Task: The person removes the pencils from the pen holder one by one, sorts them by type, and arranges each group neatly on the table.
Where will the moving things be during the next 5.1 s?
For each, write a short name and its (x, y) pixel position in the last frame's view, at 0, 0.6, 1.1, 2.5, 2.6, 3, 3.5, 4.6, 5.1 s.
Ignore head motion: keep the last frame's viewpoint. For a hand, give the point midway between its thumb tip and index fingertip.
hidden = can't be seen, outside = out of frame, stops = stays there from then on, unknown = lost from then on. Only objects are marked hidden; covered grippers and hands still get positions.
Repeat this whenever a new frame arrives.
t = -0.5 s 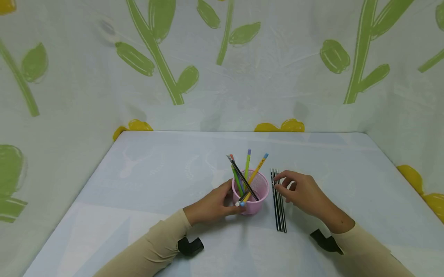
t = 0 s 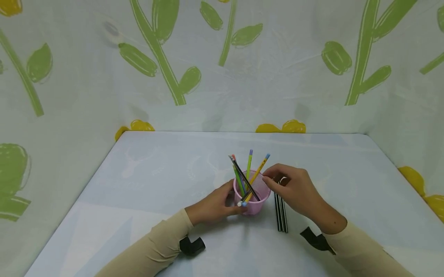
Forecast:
black striped pencil: (244, 178) (244, 178) (244, 177) (249, 174) (251, 174) (263, 164) (277, 157) (291, 165) (290, 166)
right hand: (262, 180) (246, 176) (243, 177) (247, 174) (248, 172) (261, 162) (276, 155) (292, 154) (293, 152)

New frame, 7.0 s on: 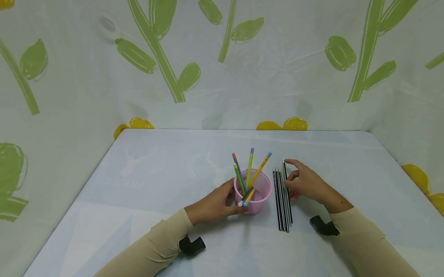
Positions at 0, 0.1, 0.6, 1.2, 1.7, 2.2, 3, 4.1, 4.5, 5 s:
black striped pencil: (288, 192) (288, 193) (289, 195) (289, 197) (287, 197) (285, 198) stops
right hand: (283, 171) (282, 173) (282, 177) (281, 179) (279, 180) (278, 179) (265, 180) (245, 198) stops

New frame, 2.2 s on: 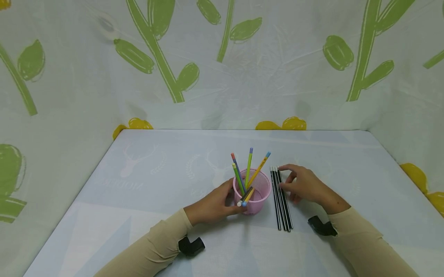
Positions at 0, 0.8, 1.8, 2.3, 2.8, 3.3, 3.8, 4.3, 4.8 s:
right hand: (277, 179) (263, 179) (244, 198) (242, 198) (241, 199) (243, 200) (242, 200) (245, 200) (248, 195)

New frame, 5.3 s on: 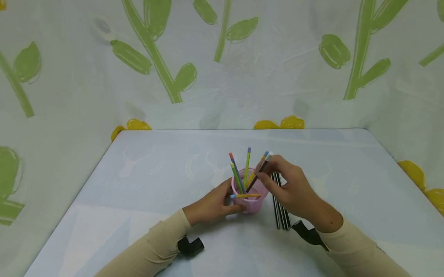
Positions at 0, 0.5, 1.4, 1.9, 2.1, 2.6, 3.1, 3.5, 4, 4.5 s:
black striped pencil: (259, 172) (298, 162) (297, 163) (291, 166) (290, 168) (288, 176) (288, 181) (289, 186) (288, 191) (288, 196)
right hand: (259, 175) (298, 157) (296, 153) (289, 155) (288, 157) (286, 161) (284, 165) (285, 170) (284, 175) (282, 179)

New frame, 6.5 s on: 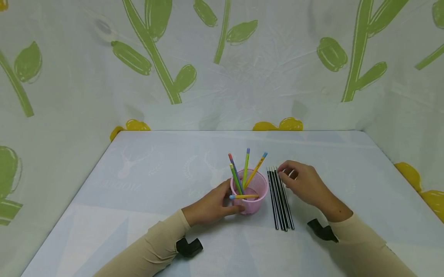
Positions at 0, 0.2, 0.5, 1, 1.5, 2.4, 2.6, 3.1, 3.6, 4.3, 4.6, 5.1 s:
yellow pencil with blue eraser: (244, 196) (244, 196) (244, 196) (244, 196) (244, 196) (238, 188) (239, 188) (238, 187) (235, 183) (227, 171) (222, 169) (207, 163)
left hand: (244, 194) (243, 193) (243, 193) (243, 193) (245, 196) (231, 185) (233, 187) (233, 186) (231, 179) (219, 163) (212, 157) (197, 147)
right hand: (278, 174) (276, 175) (268, 178) (258, 183) (255, 184) stops

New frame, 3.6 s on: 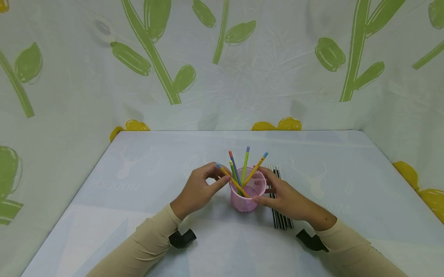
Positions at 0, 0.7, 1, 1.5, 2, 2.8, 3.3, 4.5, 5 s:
yellow pencil with blue eraser: (233, 182) (226, 170) (220, 168) (206, 162) (203, 165) (210, 180) (210, 185) (209, 192) (209, 193)
left hand: (229, 178) (218, 162) (211, 156) (196, 146) (199, 147) (212, 166) (213, 174) (212, 181) (212, 181)

